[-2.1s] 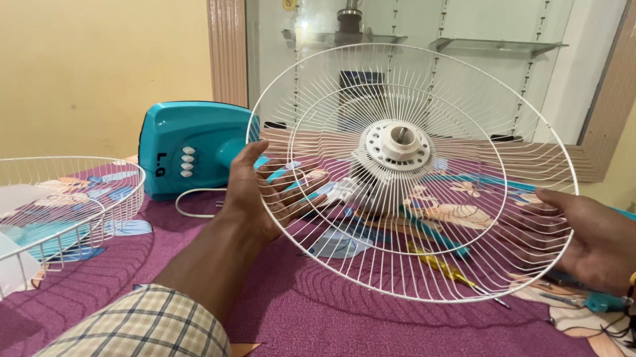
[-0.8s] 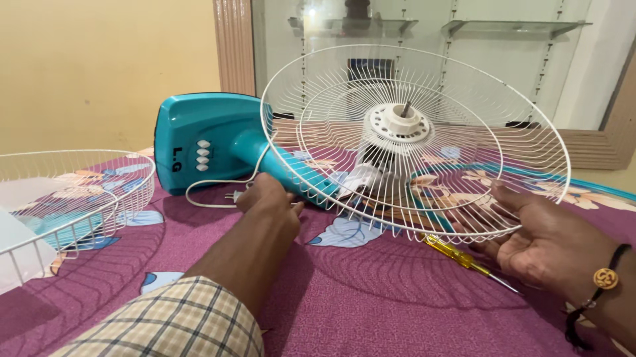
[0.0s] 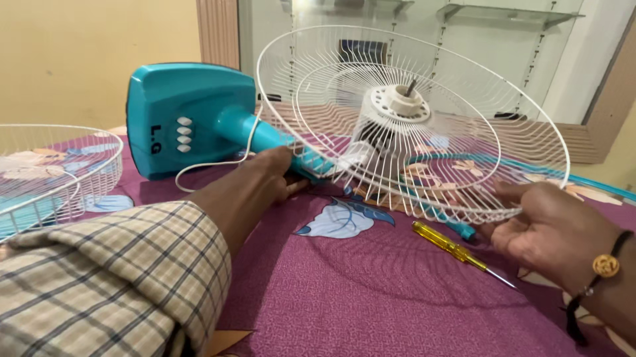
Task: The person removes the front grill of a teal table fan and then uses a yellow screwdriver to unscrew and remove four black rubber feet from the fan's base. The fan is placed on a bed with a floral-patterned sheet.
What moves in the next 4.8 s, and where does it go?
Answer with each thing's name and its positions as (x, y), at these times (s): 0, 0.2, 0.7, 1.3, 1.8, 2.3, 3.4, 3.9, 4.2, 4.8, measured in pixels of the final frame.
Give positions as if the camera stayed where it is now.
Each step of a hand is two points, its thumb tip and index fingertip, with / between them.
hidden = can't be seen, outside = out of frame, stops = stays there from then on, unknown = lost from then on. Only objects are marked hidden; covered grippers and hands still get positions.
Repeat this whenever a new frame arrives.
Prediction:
teal table fan with white rear grille and black base plate: (323, 157) (323, 150) (325, 138) (320, 134) (329, 160) (347, 195) (316, 158) (422, 181) (402, 179) (370, 162)
left hand: (298, 147)/(305, 153) (306, 138)/(309, 145) (325, 128)/(323, 139) (333, 145)/(319, 144) (351, 184)/(343, 195) (290, 156)/(296, 143) (195, 135)/(167, 149) (312, 94)/(340, 127) (325, 90)/(331, 128) (283, 113)/(305, 145)
right hand: (507, 198)/(493, 200) (508, 189)/(495, 193) (491, 141)/(475, 148) (483, 157)/(468, 157) (496, 188)/(502, 216) (437, 197)/(447, 193) (309, 155)/(319, 160) (512, 109)/(460, 131) (501, 118)/(456, 130) (488, 108)/(443, 132)

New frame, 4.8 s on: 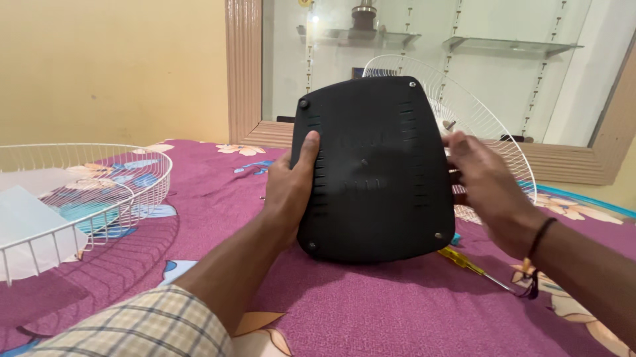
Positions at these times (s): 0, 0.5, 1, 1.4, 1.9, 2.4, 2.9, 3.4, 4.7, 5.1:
teal table fan with white rear grille and black base plate: (374, 169) (352, 167) (348, 168) (356, 168) (390, 172) (400, 173) (398, 176) (397, 177) stops
yellow screwdriver: (476, 270) (476, 270) (448, 239) (493, 215) (535, 160) (513, 114) (478, 127) (480, 134) (519, 81) (512, 79)
left hand: (312, 133)/(324, 157) (288, 138)/(291, 155) (295, 144)/(294, 159) (326, 147)/(292, 127) (378, 156)/(326, 105) (385, 156)/(309, 98) (379, 119)/(319, 76) (443, 112)/(411, 80) (429, 144)/(403, 86) (428, 142)/(401, 87)
right hand: (456, 134)/(427, 150) (438, 221)/(438, 220) (420, 238)/(421, 224) (475, 185)/(479, 177) (559, 142)/(555, 143) (543, 93)/(535, 110) (494, 111)/(486, 122) (501, 119)/(496, 130) (533, 48)/(564, 51) (525, 42)/(555, 48)

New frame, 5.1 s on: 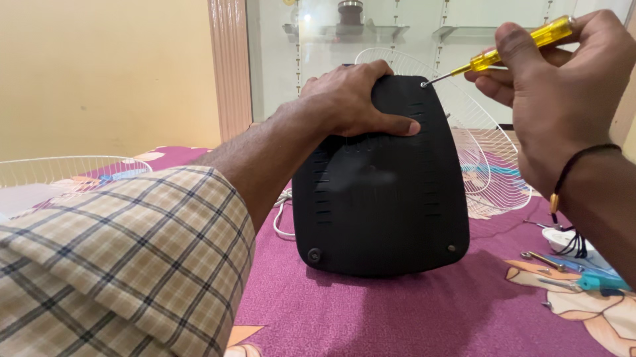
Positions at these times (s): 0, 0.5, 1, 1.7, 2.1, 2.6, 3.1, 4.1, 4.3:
yellow screwdriver: (499, 55) (491, 45) (487, 40) (482, 47) (476, 39) (467, 39) (480, 65) (498, 70) (498, 67)
right hand: (513, 21)/(546, 27) (493, 14)/(519, 9) (480, 11)/(506, 12) (480, 19)/(506, 19) (469, 14)/(488, 14) (461, 19)/(470, 24) (481, 75)/(487, 68) (502, 51)/(500, 62) (500, 50)/(503, 60)

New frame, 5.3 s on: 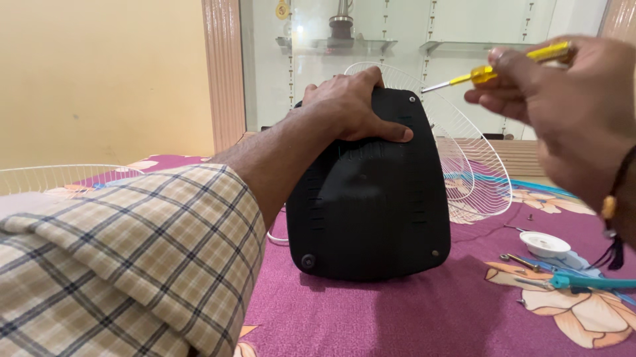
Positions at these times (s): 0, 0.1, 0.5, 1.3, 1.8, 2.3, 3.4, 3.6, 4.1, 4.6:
yellow screwdriver: (495, 69) (489, 79) (485, 79) (473, 63) (458, 70) (490, 85) (460, 61) (479, 67) (474, 75) (474, 74)
right hand: (499, 51)/(502, 62) (493, 60)/(493, 72) (486, 60)/(484, 74) (465, 51)/(487, 51) (459, 77)/(459, 66) (500, 69)/(497, 86) (454, 57)/(467, 48) (480, 49)/(492, 52) (476, 61)/(491, 61) (479, 58)/(493, 57)

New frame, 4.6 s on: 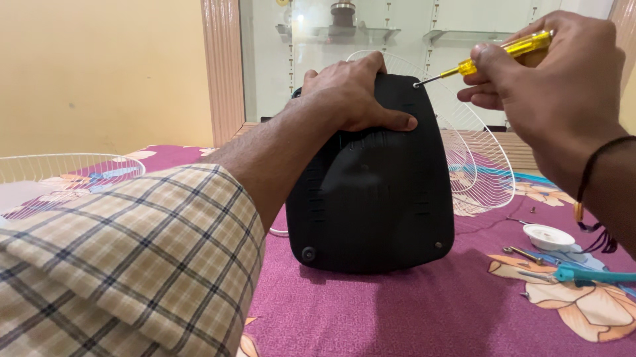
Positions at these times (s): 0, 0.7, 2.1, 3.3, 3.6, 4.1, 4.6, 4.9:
yellow screwdriver: (482, 61) (485, 36) (474, 44) (489, 65) (490, 65) (491, 63) (484, 53) (466, 46)
right hand: (488, 44)/(502, 43) (486, 36)/(489, 31) (471, 38)/(482, 34) (494, 42)/(487, 58) (494, 40)/(486, 61) (496, 42)/(488, 59) (479, 31)/(500, 35) (466, 49)/(466, 39)

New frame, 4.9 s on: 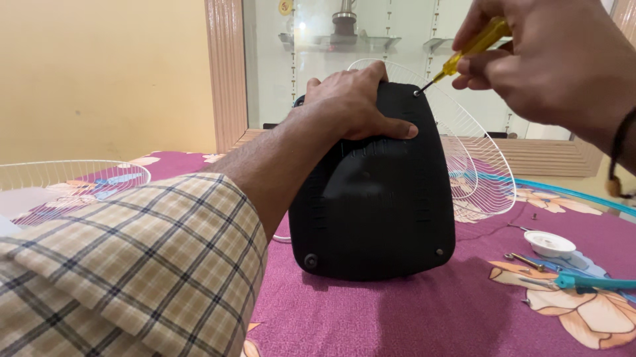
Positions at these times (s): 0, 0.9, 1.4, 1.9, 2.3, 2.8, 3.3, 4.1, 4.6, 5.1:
yellow screwdriver: (464, 57) (487, 77) (481, 71) (457, 65) (498, 49) (492, 78) (484, 78) (466, 78) (508, 57) (481, 89)
left hand: (414, 140)/(381, 86) (414, 143)/(380, 85) (415, 142)/(380, 84) (418, 129)/(374, 80) (409, 133)/(368, 81) (414, 134)/(385, 86) stops
right hand: (465, 60)/(464, 50) (493, 56)/(488, 72) (486, 56)/(501, 55) (463, 71)/(456, 60) (501, 33)/(503, 40) (495, 61)/(495, 66) (490, 64)/(486, 73) (466, 85)/(463, 73) (514, 43)/(506, 60) (492, 73)/(484, 89)

